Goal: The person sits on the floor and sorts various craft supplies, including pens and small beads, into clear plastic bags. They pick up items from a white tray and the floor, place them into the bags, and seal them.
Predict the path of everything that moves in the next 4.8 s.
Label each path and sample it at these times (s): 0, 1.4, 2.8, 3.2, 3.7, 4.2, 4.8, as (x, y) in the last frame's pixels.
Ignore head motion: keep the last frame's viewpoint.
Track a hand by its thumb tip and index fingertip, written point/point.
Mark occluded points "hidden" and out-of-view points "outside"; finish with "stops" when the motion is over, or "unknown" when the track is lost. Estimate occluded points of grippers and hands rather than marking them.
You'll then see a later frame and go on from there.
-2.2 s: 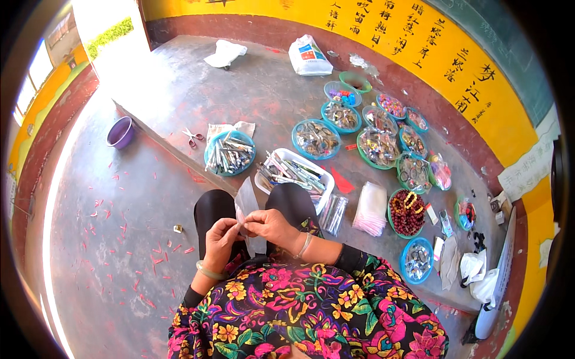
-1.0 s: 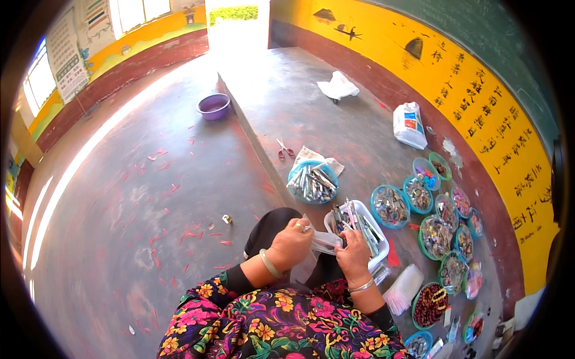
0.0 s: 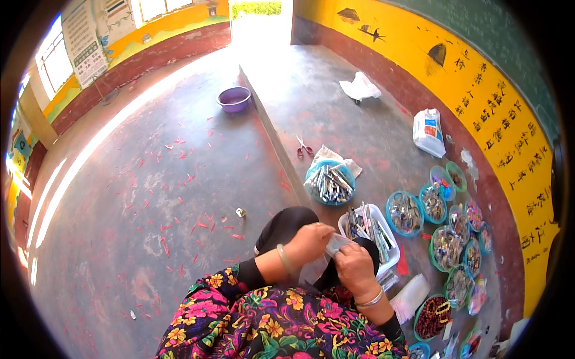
clear plastic zip bag: (331, 248) (330, 206) (347, 235) (339, 236) (343, 236) (358, 241) (349, 238)
left hand: (330, 234)/(333, 231) (318, 202)/(320, 199) (338, 227)/(338, 227) (345, 231)/(340, 234) (350, 226)/(346, 225) (343, 241)/(345, 237) (344, 238)/(347, 234)
right hand: (338, 259)/(339, 259) (370, 237)/(370, 234) (369, 237)/(368, 231) (350, 233)/(352, 226) (364, 234)/(363, 228) (378, 237)/(378, 230) (363, 231)/(361, 227)

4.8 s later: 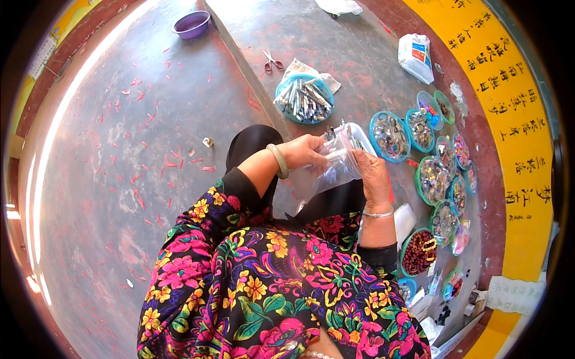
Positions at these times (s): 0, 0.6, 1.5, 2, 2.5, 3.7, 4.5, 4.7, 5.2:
clear plastic zip bag: (332, 166) (332, 166) (330, 153) (326, 140) (329, 141) (339, 177) (313, 200) (308, 203) (291, 199)
white pen with dark tip: (336, 155) (331, 148) (312, 139) (304, 130) (308, 132) hidden hidden hidden hidden
long white pen: hidden hidden hidden hidden hidden (393, 183) (360, 195) (348, 198) (291, 185)
left hand: (327, 166)/(330, 161) (330, 159)/(336, 151) (317, 143)/(322, 139) (310, 134)/(315, 131) (316, 138)/(321, 136) (318, 182)/(329, 169) (290, 210)/(301, 191) (285, 205)/(296, 189) (283, 201)/(290, 189)
right hand: (350, 158)/(346, 153) (352, 158)/(357, 145) (345, 161)/(343, 161) (377, 167)/(377, 165) (375, 173)/(378, 170) (435, 193)/(437, 179) (403, 200)/(407, 183) (383, 194)/(387, 180) (296, 185)/(299, 174)

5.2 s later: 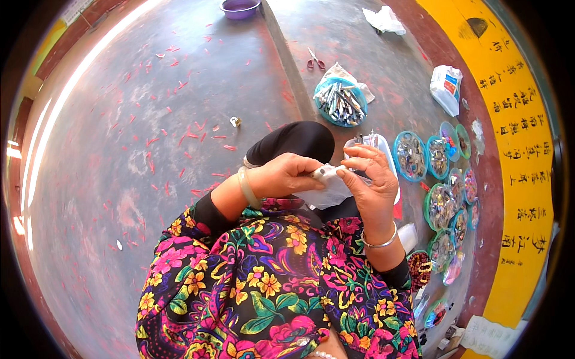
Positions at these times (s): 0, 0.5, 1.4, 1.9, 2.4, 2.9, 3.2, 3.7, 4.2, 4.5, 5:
clear plastic zip bag: (327, 188) (323, 186) (322, 187) (322, 198) (334, 191) (333, 191) (331, 189) (330, 189) (333, 193) (331, 190) (331, 184)
pale blue and green pen: hidden hidden hidden hidden hidden hidden hidden (370, 179) (401, 175) stops
left hand: (319, 187)/(327, 177) (318, 181)/(325, 175) (308, 183)/(316, 182) (312, 195)/(315, 188) (321, 189)/(323, 185) (321, 184)/(320, 180) (318, 181)/(317, 178) (315, 181)/(316, 178) (317, 185)/(318, 182) (310, 182)/(314, 180) (315, 178)/(317, 174)
right hand: (340, 173)/(346, 163) (331, 170)/(340, 155) (341, 195)/(347, 189) (342, 221)/(345, 211) (355, 213)/(359, 202) (384, 180)/(387, 174) (372, 190)/(375, 184) (374, 190)/(377, 187) (401, 192)/(390, 184) (398, 192)/(386, 184) (411, 196)/(410, 186)

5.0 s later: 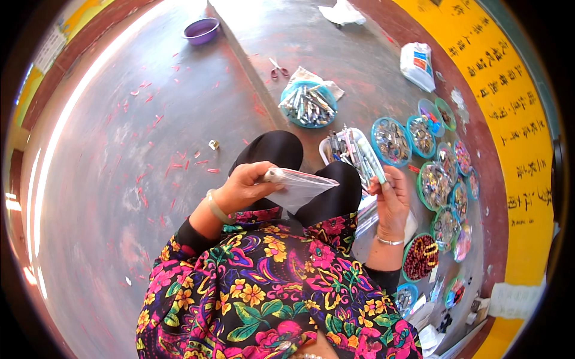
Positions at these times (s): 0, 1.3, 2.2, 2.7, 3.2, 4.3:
clear plastic zip bag: (298, 188) (294, 189) (283, 189) (281, 188) (280, 167) (296, 166)
pale blue and green pen: (373, 162) (298, 175) hidden hidden hidden hidden
left hand: (280, 186)/(282, 181) (282, 192)/(288, 180) (279, 188)/(287, 176) (283, 191)/(287, 182) (273, 176)/(279, 166) (273, 173)/(282, 156)
right hand: (386, 182)/(384, 172) (310, 177)/(309, 165) (296, 181)/(289, 171) (295, 181)/(298, 168) (308, 182)/(310, 175) (323, 178)/(330, 173)

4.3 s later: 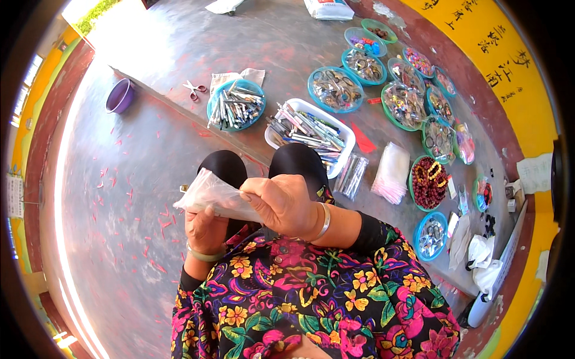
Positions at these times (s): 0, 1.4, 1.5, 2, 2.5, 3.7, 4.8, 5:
clear plastic zip bag: (218, 197) (216, 184) (215, 186) (221, 195) (240, 201) (228, 213) (218, 214) (223, 214)
mint green pen: hidden (322, 140) (319, 141) (315, 146) (297, 168) (224, 208) hidden hidden
left hand: (209, 211)/(209, 190) (200, 194)/(204, 186) (201, 195)/(207, 189) (212, 204)/(216, 195) (230, 212)/(229, 200) (235, 217)/(232, 197) (222, 216)/(218, 203) (225, 217)/(221, 202)
right hand: (244, 197)/(245, 189) (340, 147)/(341, 144) (343, 144)/(342, 142) (343, 140)/(337, 135) (336, 151)/(328, 142) (229, 203)/(226, 197) (235, 204)/(237, 199) (243, 204)/(246, 198)

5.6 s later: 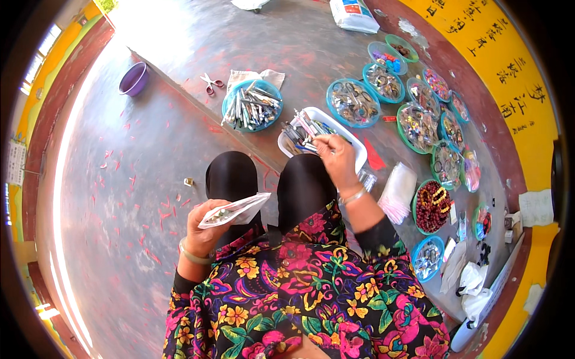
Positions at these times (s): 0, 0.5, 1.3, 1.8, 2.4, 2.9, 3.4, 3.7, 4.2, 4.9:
clear plastic zip bag: (235, 211) (241, 210) (247, 206) (234, 200) (237, 202) (233, 211) (221, 217) (211, 213) (219, 213) (212, 208)
pink and white pen: hidden (308, 126) (349, 144) (323, 221) (297, 203) (239, 203) (219, 208) (213, 204) hidden hidden
left hand: (232, 220)/(232, 207) (235, 220)/(236, 206) (241, 219)/(243, 208) (231, 215)/(230, 203) (232, 217)/(233, 203) (230, 222)/(232, 205) (228, 220)/(229, 201) (215, 210)/(216, 190) (223, 213)/(219, 194) (218, 214)/(209, 193)
right hand: (315, 148)/(316, 145) (318, 143)/(319, 140) (364, 139)/(364, 136) (332, 201)/(327, 195) (333, 194)/(326, 186) (270, 185)/(263, 177) (231, 190)/(225, 185) (207, 192)/(206, 188) (218, 202)/(212, 195) (220, 199)/(222, 194)

